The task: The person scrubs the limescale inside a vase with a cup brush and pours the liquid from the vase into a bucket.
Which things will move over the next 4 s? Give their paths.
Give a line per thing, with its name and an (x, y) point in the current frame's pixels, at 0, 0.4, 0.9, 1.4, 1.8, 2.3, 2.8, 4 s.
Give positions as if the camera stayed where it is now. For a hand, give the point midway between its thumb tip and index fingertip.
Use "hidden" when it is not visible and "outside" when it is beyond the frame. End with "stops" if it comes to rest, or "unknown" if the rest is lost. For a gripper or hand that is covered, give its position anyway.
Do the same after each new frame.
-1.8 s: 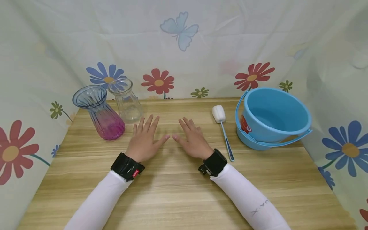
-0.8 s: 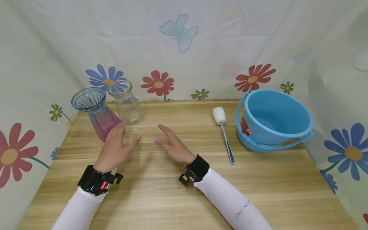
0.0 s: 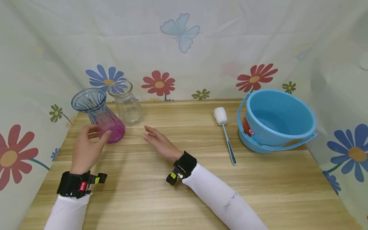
blue and purple glass vase: (101, 118) (101, 118) (101, 118) (101, 117) (101, 118) (101, 117) (101, 118) (109, 118)
left hand: (110, 128) (104, 127) (100, 121) (105, 119) (109, 117) (110, 117) (110, 118) (118, 115)
right hand: (149, 130) (144, 129) (142, 127) (138, 128) (134, 128) (129, 130) (125, 131) (136, 130)

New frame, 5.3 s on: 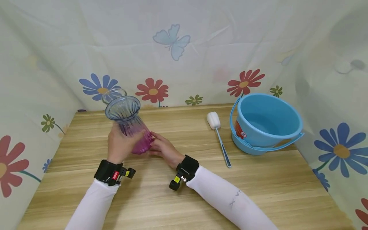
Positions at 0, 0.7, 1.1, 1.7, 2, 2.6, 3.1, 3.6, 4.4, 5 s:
blue and purple glass vase: (131, 126) (140, 128) (150, 131) (161, 135) (167, 137) (177, 141) (181, 143) (184, 145) (186, 149) (186, 152)
left hand: (140, 123) (150, 125) (159, 129) (170, 134) (176, 136) (185, 138) (188, 141) (190, 143) (192, 149) (193, 153)
right hand: (155, 137) (164, 140) (171, 141) (179, 147) (184, 149) (191, 152) (194, 154) (196, 155) (199, 155) (213, 146)

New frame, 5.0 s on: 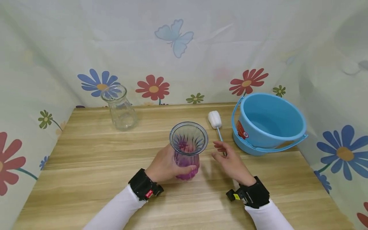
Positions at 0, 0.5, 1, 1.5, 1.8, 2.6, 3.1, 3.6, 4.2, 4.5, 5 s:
cup brush with white sponge head and blue handle: (220, 137) (220, 137) (220, 137) (220, 137) (220, 137) (220, 136) (221, 135) (223, 136) (222, 130) (226, 129) (230, 124)
right hand: (215, 146) (222, 141) (221, 141) (217, 142) (217, 143) (223, 139) (225, 138) (222, 142) (225, 135) (230, 133) (238, 126)

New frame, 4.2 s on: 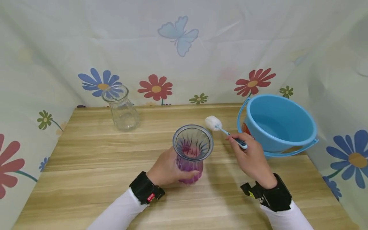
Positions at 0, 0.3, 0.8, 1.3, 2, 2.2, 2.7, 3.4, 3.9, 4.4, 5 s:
cup brush with white sponge head and blue handle: (228, 134) (232, 132) (237, 128) (240, 121) (238, 124) (240, 126) (242, 133) (253, 134) (271, 127) (286, 130) (259, 141)
right hand: (230, 138) (236, 137) (245, 131) (255, 119) (252, 117) (251, 117) (256, 118) (282, 125) (327, 130) (367, 142) (317, 144)

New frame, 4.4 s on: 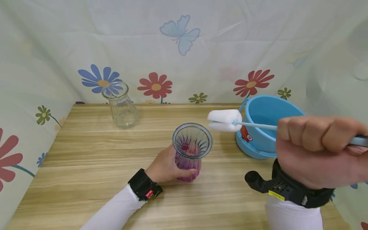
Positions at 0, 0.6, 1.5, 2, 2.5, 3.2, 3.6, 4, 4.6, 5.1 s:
cup brush with white sponge head and blue handle: (283, 130) (257, 140) (235, 138) (231, 139) (228, 141) (225, 140) (219, 138) (204, 137) (199, 137) (199, 139)
right hand: (361, 142) (313, 144) (276, 134) (268, 137) (266, 139) (261, 137) (247, 132) (219, 127) (205, 126) (205, 128)

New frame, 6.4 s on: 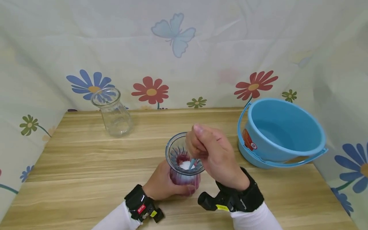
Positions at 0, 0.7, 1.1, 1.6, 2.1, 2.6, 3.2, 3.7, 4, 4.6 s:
cup brush with white sponge head and blue handle: (195, 153) (194, 153) (194, 150) (194, 151) (195, 152) (193, 152) (194, 150) (198, 148) (204, 148) (202, 145)
right hand: (203, 139) (207, 134) (208, 134) (208, 134) (208, 136) (208, 134) (208, 133) (215, 134) (224, 134) (222, 131)

